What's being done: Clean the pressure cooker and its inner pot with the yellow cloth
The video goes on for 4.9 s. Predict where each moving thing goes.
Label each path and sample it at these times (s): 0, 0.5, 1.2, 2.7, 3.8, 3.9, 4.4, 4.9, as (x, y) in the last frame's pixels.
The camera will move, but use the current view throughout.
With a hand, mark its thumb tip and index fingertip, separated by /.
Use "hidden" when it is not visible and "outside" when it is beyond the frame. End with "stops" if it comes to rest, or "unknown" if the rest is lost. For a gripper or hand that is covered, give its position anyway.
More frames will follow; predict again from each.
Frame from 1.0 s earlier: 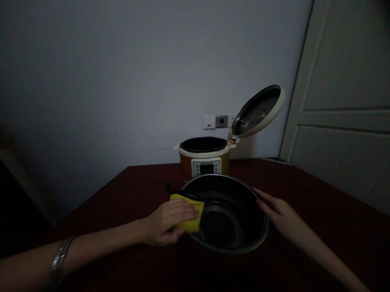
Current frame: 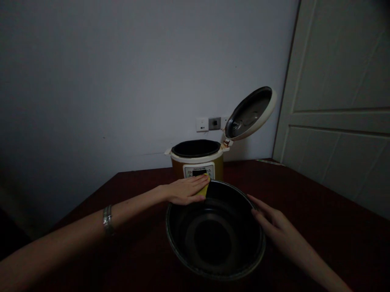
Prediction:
yellow cloth with black trim: (203, 187) (216, 184) (211, 177) (255, 268) (183, 191) (187, 189) (194, 188) (222, 170)
left hand: (205, 199)/(211, 181) (224, 199)/(224, 178) (202, 180)/(213, 176) (235, 277)/(265, 268) (174, 192)/(189, 185) (181, 190)/(194, 183) (186, 190)/(200, 185) (213, 152)/(219, 154)

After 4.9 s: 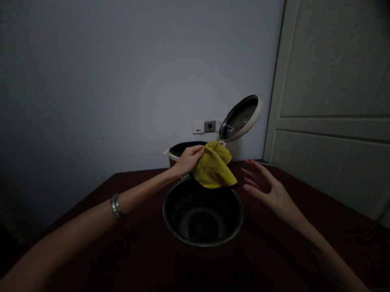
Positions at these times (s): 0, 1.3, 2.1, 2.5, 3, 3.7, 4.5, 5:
gold inner pot with dark interior: (204, 219) (203, 221) (202, 221) (200, 221) (200, 224) (199, 215) (189, 206) (195, 220)
yellow cloth with black trim: (214, 166) (253, 178) (254, 190) (250, 192) (233, 159) (186, 243) (170, 217) (178, 190)
left hand: (206, 151)/(211, 153) (250, 267)/(223, 232) (233, 256)/(218, 242) (223, 240)/(206, 238) (169, 206)/(165, 227) (164, 216)/(168, 228) (146, 225)/(159, 236) (155, 223)/(169, 229)
right hand: (244, 186)/(247, 161) (257, 177)/(253, 172) (258, 186)/(253, 183) (254, 186)/(249, 184) (231, 163)/(229, 157) (182, 291)/(168, 252) (169, 261)/(149, 229) (177, 201)/(168, 185)

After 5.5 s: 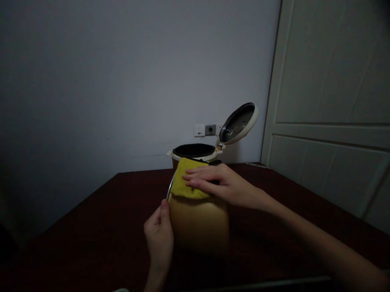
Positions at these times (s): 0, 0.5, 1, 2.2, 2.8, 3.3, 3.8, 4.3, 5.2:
gold inner pot with dark interior: (199, 212) (201, 212) (197, 223) hidden (191, 201) (195, 193) (205, 191) (196, 188) (211, 214)
yellow cloth with black trim: (190, 178) (192, 176) (200, 169) (223, 158) (245, 189) (236, 233) (220, 262) (197, 219) (199, 171)
left hand: (167, 202)/(175, 215) (170, 208)/(176, 225) (158, 212)/(166, 227) unknown
right hand: (195, 189)/(182, 182) (190, 200)/(178, 175) (211, 176)/(193, 168) (232, 164)/(217, 158) (244, 211)/(242, 185) (214, 255)/(208, 244) (221, 269)/(212, 273) (205, 255)/(186, 245) (209, 184)/(193, 186)

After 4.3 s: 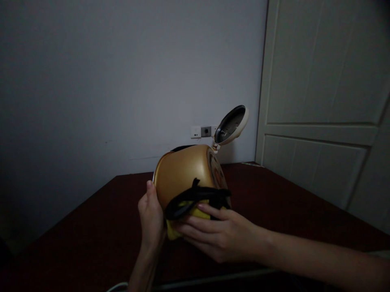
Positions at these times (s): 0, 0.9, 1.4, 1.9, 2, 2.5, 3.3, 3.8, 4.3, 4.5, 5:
gold inner pot with dark interior: (191, 183) (204, 206) (202, 216) (199, 210) (198, 204) (191, 197) (186, 187) (186, 179) (189, 177) (194, 201) (195, 215)
yellow cloth with black trim: (191, 211) (192, 168) (209, 161) (218, 160) (221, 161) (231, 188) (197, 234) (190, 206) (185, 189) (183, 175) (206, 158)
left hand: (157, 182)/(169, 190) (170, 198)/(175, 218) (160, 196)/(169, 205) (159, 201)/(165, 196) (161, 201)/(166, 192) (168, 199)/(170, 188) (144, 191)/(154, 186) (156, 177)/(170, 189) (156, 192)/(168, 211) (161, 194)/(169, 212) (157, 196)/(165, 206)
right hand: (197, 241)/(181, 233) (201, 179)/(187, 181) (217, 161)/(206, 163) (224, 168)/(211, 162) (228, 172)/(220, 161) (225, 209)/(230, 193) (202, 250)/(195, 251) (194, 230)/(179, 230) (195, 219)/(176, 215) (193, 196)/(177, 193) (213, 158)/(202, 161)

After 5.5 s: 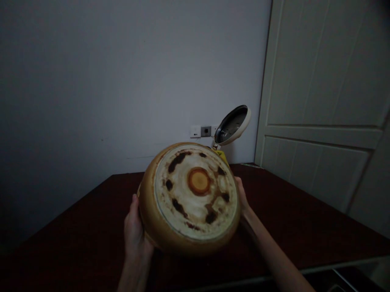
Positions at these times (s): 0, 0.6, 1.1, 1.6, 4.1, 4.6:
gold inner pot with dark interior: (190, 199) (191, 188) (192, 179) (185, 181) (189, 197) (191, 200)
yellow cloth with black trim: (221, 156) (225, 208) (216, 224) (197, 233) (236, 207) (220, 192)
right hand: (229, 175)/(211, 174) (204, 235)/(201, 227) (196, 253)/(183, 243) (200, 252)/(192, 250) (224, 228)/(231, 212) unknown

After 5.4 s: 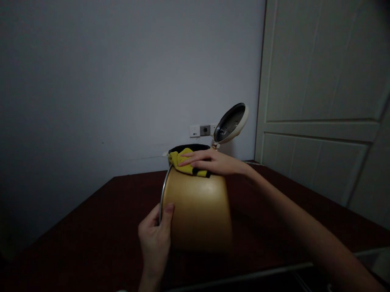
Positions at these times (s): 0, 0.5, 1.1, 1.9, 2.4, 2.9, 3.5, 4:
gold inner pot with dark interior: (196, 206) (190, 202) (188, 204) (186, 207) (201, 208) (202, 208) (197, 207) (193, 202)
yellow cloth with black trim: (188, 162) (219, 159) (193, 201) (186, 177) (176, 183) (177, 193) (185, 186) (186, 203)
left hand: (171, 206)/(172, 206) (145, 205)/(153, 202) unknown
right hand: (194, 164)/(181, 164) (223, 161)/(211, 160) (196, 235)/(179, 228) (189, 192)/(178, 171) (181, 198)/(168, 179) (184, 209)/(167, 188) (190, 202)/(175, 179) (195, 232)/(178, 193)

